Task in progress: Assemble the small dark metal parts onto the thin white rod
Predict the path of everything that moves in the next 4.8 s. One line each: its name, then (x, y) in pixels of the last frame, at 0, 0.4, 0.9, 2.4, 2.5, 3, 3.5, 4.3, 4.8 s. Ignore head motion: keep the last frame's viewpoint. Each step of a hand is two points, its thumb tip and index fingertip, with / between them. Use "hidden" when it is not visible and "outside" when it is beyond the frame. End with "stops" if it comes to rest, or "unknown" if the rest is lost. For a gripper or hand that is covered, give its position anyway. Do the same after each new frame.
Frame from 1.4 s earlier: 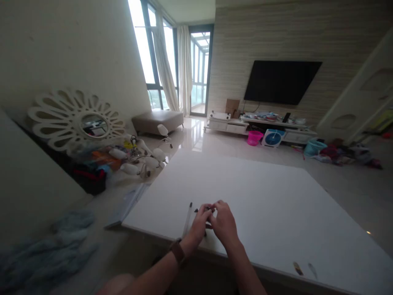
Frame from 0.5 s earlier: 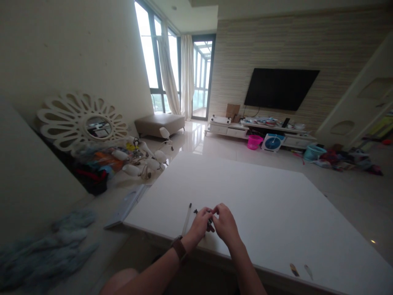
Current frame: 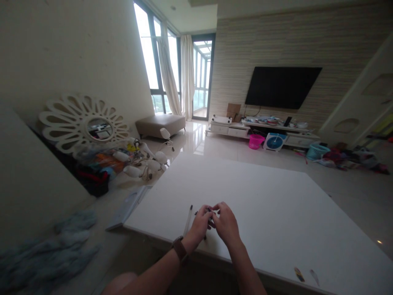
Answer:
clear tray of dark razor cartridges: (211, 219) (209, 217) (208, 211) (207, 213) (207, 213) (206, 214) (206, 213) (208, 210) (209, 210)
left hand: (213, 213)/(214, 211) (212, 212)/(212, 211) (210, 212)/(210, 206) (210, 209)/(211, 208) (210, 208)/(210, 208) (208, 205)/(209, 207) (208, 205)/(209, 205) (209, 207)/(212, 202) (210, 208)/(213, 202)

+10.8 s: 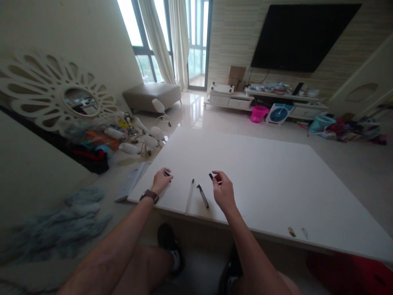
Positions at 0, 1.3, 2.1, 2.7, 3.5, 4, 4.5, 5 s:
dark and silver razor handle: (203, 197) (208, 199) (222, 183) (205, 187) (201, 180) (210, 188) (223, 187) (223, 186)
small dark razor cartridge: (211, 176) (223, 175) (229, 173) (218, 174) (215, 176) (223, 172) (222, 174) (219, 175)
clear tray of dark razor cartridges: (167, 174) (161, 182) stops
left hand: (172, 177)/(171, 173) (203, 186)/(198, 191) (216, 178)/(219, 183) (211, 175)/(212, 178) (213, 174)/(210, 177) (208, 175)/(215, 181) (221, 181)/(222, 191) (220, 181)/(220, 191)
right hand: (214, 178)/(211, 173) (227, 177)/(222, 170) (228, 173)/(228, 173) (221, 174)/(223, 175) (220, 175)/(219, 176) (229, 173)/(228, 174) (227, 174)/(226, 176) (225, 175)/(225, 179)

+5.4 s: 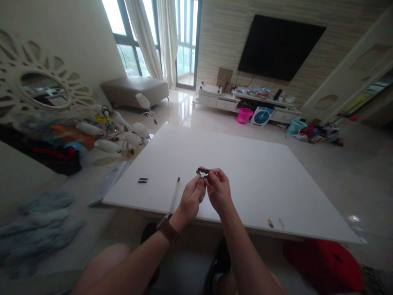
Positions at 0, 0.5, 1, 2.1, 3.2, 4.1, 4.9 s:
dark and silver razor handle: (202, 179) (202, 178) (202, 178) (201, 180) (204, 181) (216, 179) (208, 182)
small dark razor cartridge: (204, 170) (204, 171) (204, 171) (204, 175) (207, 175) (225, 167) (215, 171)
left hand: (204, 178)/(205, 187) (204, 179)/(207, 187) (204, 180)/(207, 187) (205, 181)/(207, 189) (209, 181)/(212, 186) (215, 188)/(216, 189) (210, 188)/(210, 176)
right hand: (210, 172)/(209, 174) (210, 171)/(210, 176) (210, 172)/(211, 176) (208, 177)/(211, 180) (212, 177)/(209, 171) (231, 165)/(227, 166) (218, 167)/(221, 167)

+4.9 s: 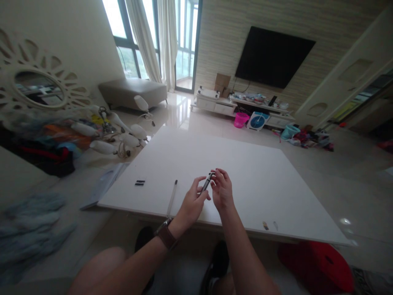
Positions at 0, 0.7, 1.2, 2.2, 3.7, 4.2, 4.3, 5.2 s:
dark and silver razor handle: (206, 184) (197, 185) (197, 185) (205, 191) (196, 183) (192, 178) stops
small dark razor cartridge: (212, 174) (205, 174) (205, 175) (220, 186) (205, 176) stops
left hand: (208, 190)/(207, 179) (203, 183)/(202, 177) (203, 182)/(203, 177) (208, 191)/(214, 183) (201, 181)/(203, 185) (198, 178)/(198, 181) (199, 179)/(198, 183) (200, 179)/(201, 184)
right hand: (215, 170)/(218, 170) (207, 173)/(208, 173) (207, 174)/(208, 173) (228, 173)/(218, 170) (210, 174)/(207, 174) (201, 177)/(203, 176) stops

